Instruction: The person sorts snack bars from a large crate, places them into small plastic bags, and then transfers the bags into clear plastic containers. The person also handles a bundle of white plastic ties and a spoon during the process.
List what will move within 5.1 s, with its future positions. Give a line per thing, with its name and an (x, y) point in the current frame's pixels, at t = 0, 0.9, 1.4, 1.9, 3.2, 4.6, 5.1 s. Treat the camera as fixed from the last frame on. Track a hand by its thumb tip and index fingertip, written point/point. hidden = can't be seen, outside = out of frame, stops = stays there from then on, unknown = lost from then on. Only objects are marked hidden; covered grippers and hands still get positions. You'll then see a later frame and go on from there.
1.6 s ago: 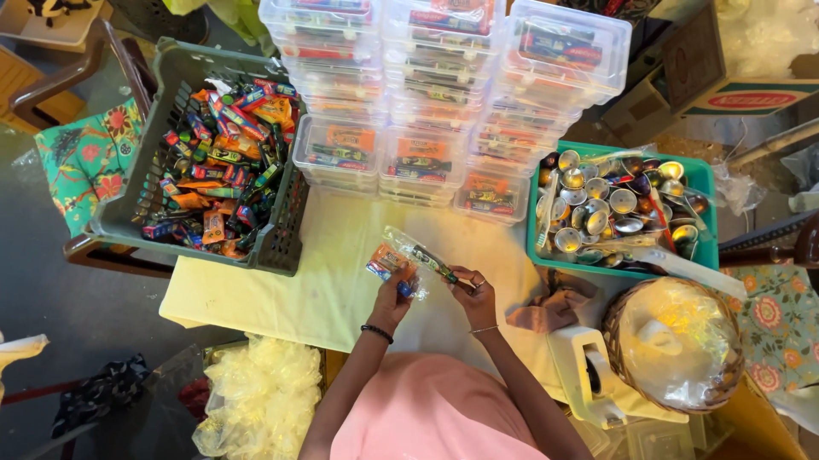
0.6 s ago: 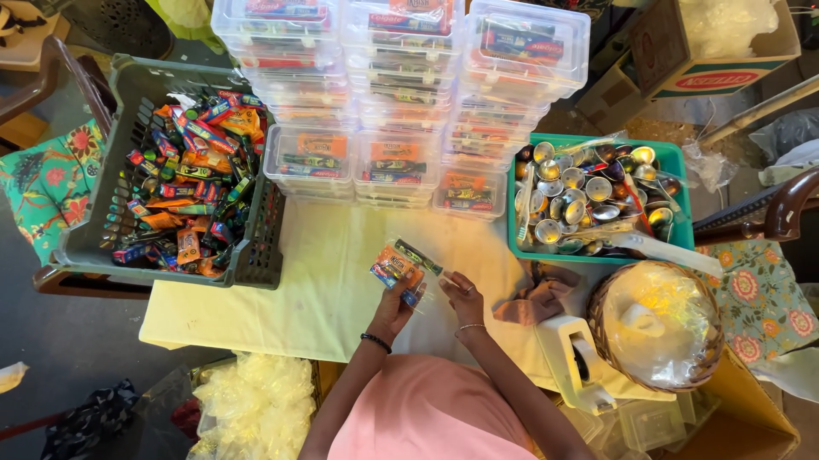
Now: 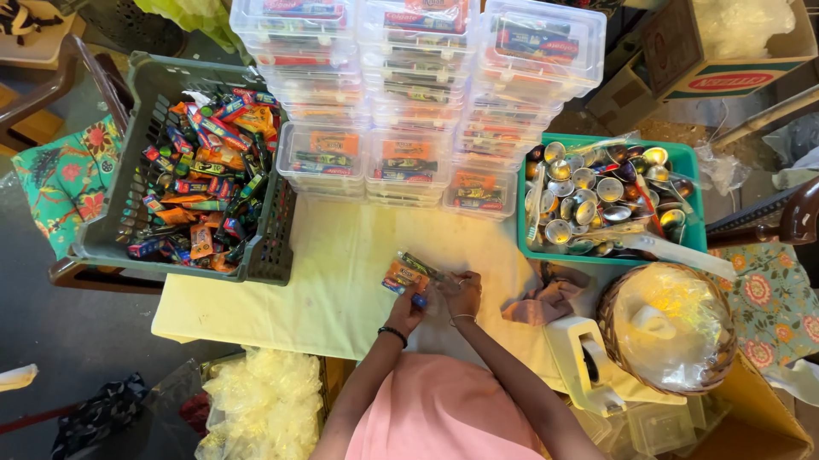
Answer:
small plastic bag of colorful snack bars: (411, 277) (412, 273) (411, 274) (417, 270) (385, 264) stops
clear plastic container with hinged lid: hidden hidden hidden hidden outside (440, 288) (440, 288)
left hand: (416, 280)/(418, 279) (401, 287)/(399, 311) (430, 305)/(420, 278) (442, 297)/(437, 266) (397, 297)/(412, 272) (404, 304)/(406, 300) (405, 326)/(429, 301)
right hand: (437, 283)/(449, 272) (449, 284)/(452, 282) (466, 315)/(463, 300) (559, 424)/(573, 420) (667, 459)/outside (496, 307)/(501, 292) (491, 314)/(505, 291)

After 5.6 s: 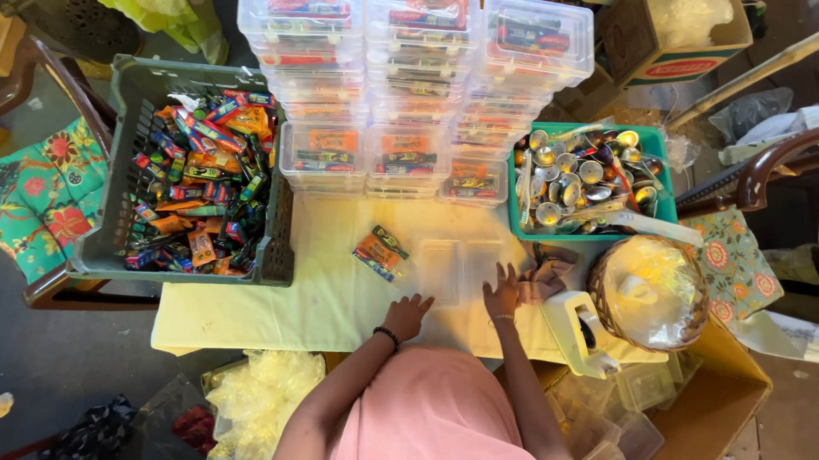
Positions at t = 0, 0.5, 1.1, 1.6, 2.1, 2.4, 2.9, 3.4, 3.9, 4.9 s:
small plastic bag of colorful snack bars: (380, 252) (380, 252) (382, 257) (383, 261) (411, 253) (450, 261) (442, 260) (439, 262) (436, 263) (434, 258)
clear plastic container with hinged lid: (442, 272) (446, 267) (444, 268) (444, 268) (444, 268) (444, 268) (444, 268) (439, 264) (440, 262) (434, 257)
left hand: (415, 317)/(435, 294) (424, 306)/(416, 308) (371, 276)/(371, 274) (365, 278)/(366, 281) (384, 265)/(385, 266) (426, 267)/(424, 269) (424, 266)/(422, 268) (424, 275)/(422, 249) (430, 295)/(414, 250) (422, 260)/(410, 265)
right hand: (486, 283)/(499, 262) (443, 253)/(438, 243) (407, 241)/(404, 243) (402, 247)/(406, 249) (438, 246)/(435, 250) (477, 257)/(476, 259) (466, 257)/(468, 258) (462, 271)/(452, 251) (466, 279)/(495, 247) (413, 296)/(432, 251)

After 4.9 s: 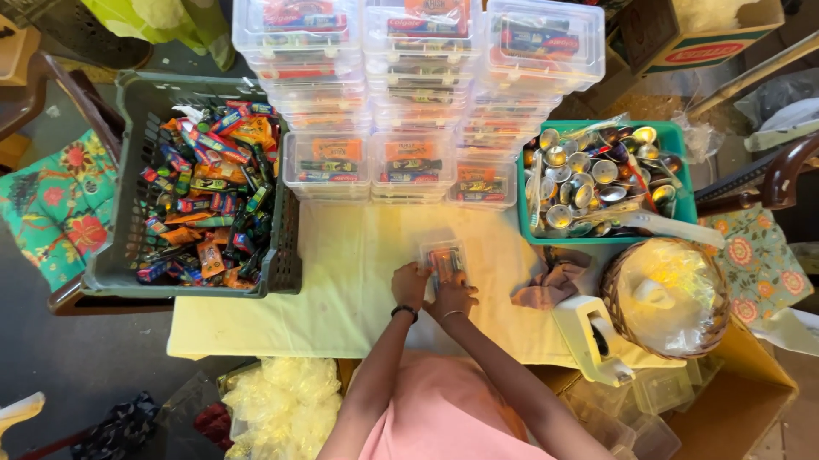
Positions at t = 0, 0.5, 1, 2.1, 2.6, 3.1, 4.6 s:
small plastic bag of colorful snack bars: (444, 264) (447, 264) (448, 267) (502, 209) (487, 176) (491, 186) (491, 186)
clear plastic container with hinged lid: (444, 263) (445, 264) (447, 269) (502, 208) (491, 176) (494, 182) (498, 189)
left hand: (431, 267)/(419, 272) (432, 259)/(420, 270) (435, 264)/(422, 276) (386, 333)/(392, 331) (386, 333)/(391, 331) (388, 334)/(393, 333) (203, 172)/(218, 182)
right hand: (423, 304)/(442, 257) (418, 302)/(433, 256) (424, 308)/(436, 262) (504, 244)/(522, 197) (487, 229)/(486, 187) (477, 229)/(481, 194) (448, 317)/(461, 292)

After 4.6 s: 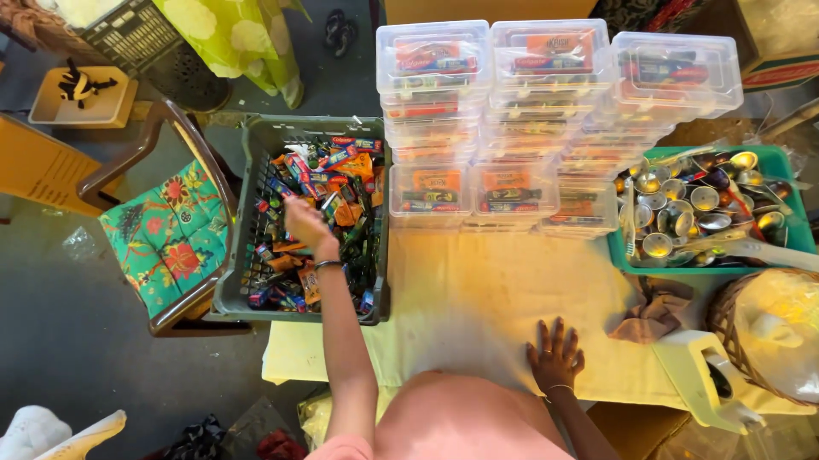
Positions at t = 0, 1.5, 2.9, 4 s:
metal spoon in a wrapper: hidden hidden (336, 214) (710, 212)
long white plastic-wrapped strip: hidden hidden (358, 285) (429, 357)
left hand: (295, 201)/(307, 210) (367, 151)/(367, 157) (336, 228)/(323, 212) (444, 311)/(448, 304)
right hand: (528, 346)/(542, 320) (530, 348)/(545, 323) (519, 339)/(513, 321) (511, 334)/(503, 318)

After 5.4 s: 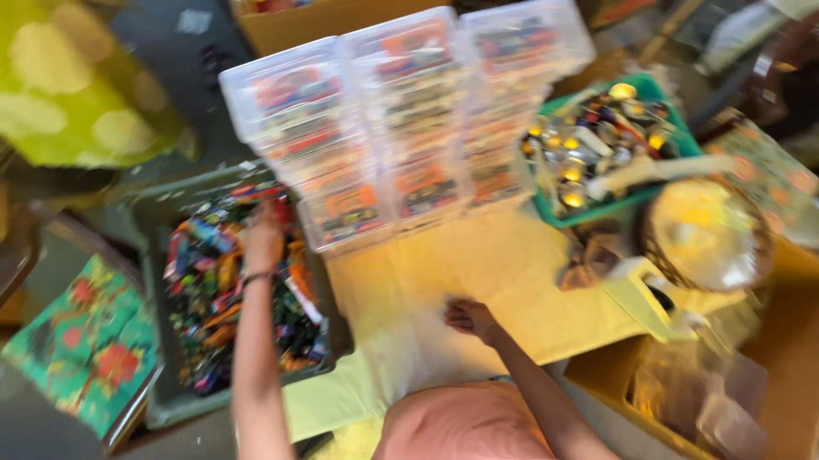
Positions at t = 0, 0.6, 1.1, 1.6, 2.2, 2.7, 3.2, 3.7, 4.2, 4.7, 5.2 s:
bundle of white plastic ties: hidden hidden hidden hidden hidden hidden hidden hidden (254, 263) (223, 256) (279, 261)
left hand: (280, 219)/(269, 199) (301, 250)/(280, 252) (303, 197)/(294, 202) (296, 299)/(286, 286) (278, 274)/(267, 263) (232, 258)/(231, 271) (198, 258)/(202, 270) (195, 258)/(201, 268) (246, 267)/(233, 234) (208, 256)/(200, 264) (278, 267)/(264, 262)
right hand: (458, 300)/(449, 306) (459, 301)/(451, 308) (462, 300)/(454, 308) (459, 301)/(452, 307) (459, 298)/(453, 304) (265, 224)/(258, 214) (263, 246)/(276, 233) (296, 246)/(289, 222) (259, 254)/(266, 255) (284, 256)/(295, 243) (243, 233)/(242, 226)

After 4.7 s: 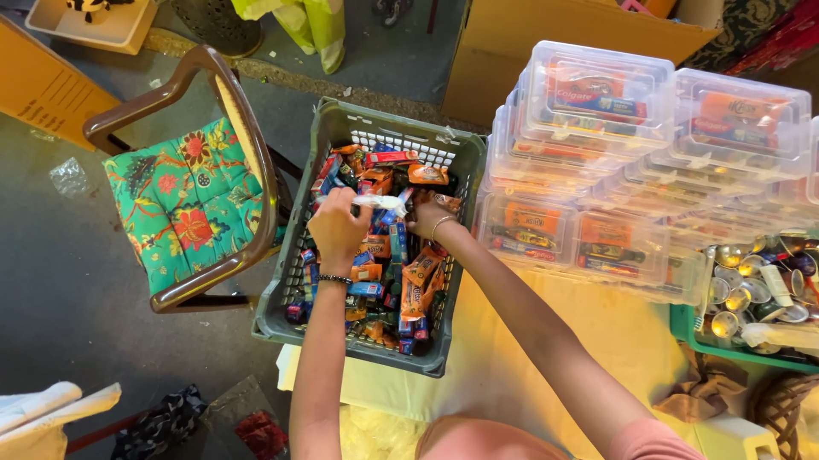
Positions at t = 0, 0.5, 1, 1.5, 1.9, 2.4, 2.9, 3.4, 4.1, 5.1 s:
bundle of white plastic ties: (379, 203) (414, 232) (365, 221) (362, 194) (375, 204) (332, 187) (339, 189) (330, 190) (337, 181) (325, 182)
left hand: (367, 196)/(355, 199) (411, 237)/(399, 224) (365, 196)/(359, 199) (375, 200)/(380, 197) (386, 200)/(390, 211) (349, 186)/(357, 195) (356, 190)/(364, 193) (348, 188)/(354, 191) (351, 180)/(359, 183) (343, 182)/(351, 185)
right hand: (405, 221)/(418, 214) (400, 189)/(403, 182) (413, 216)/(430, 215) (420, 215)/(433, 213) (386, 191)/(389, 192) (432, 242)/(431, 229) (421, 256)/(430, 238) (411, 241)/(428, 228) (415, 225)/(412, 219) (424, 216)/(420, 188)

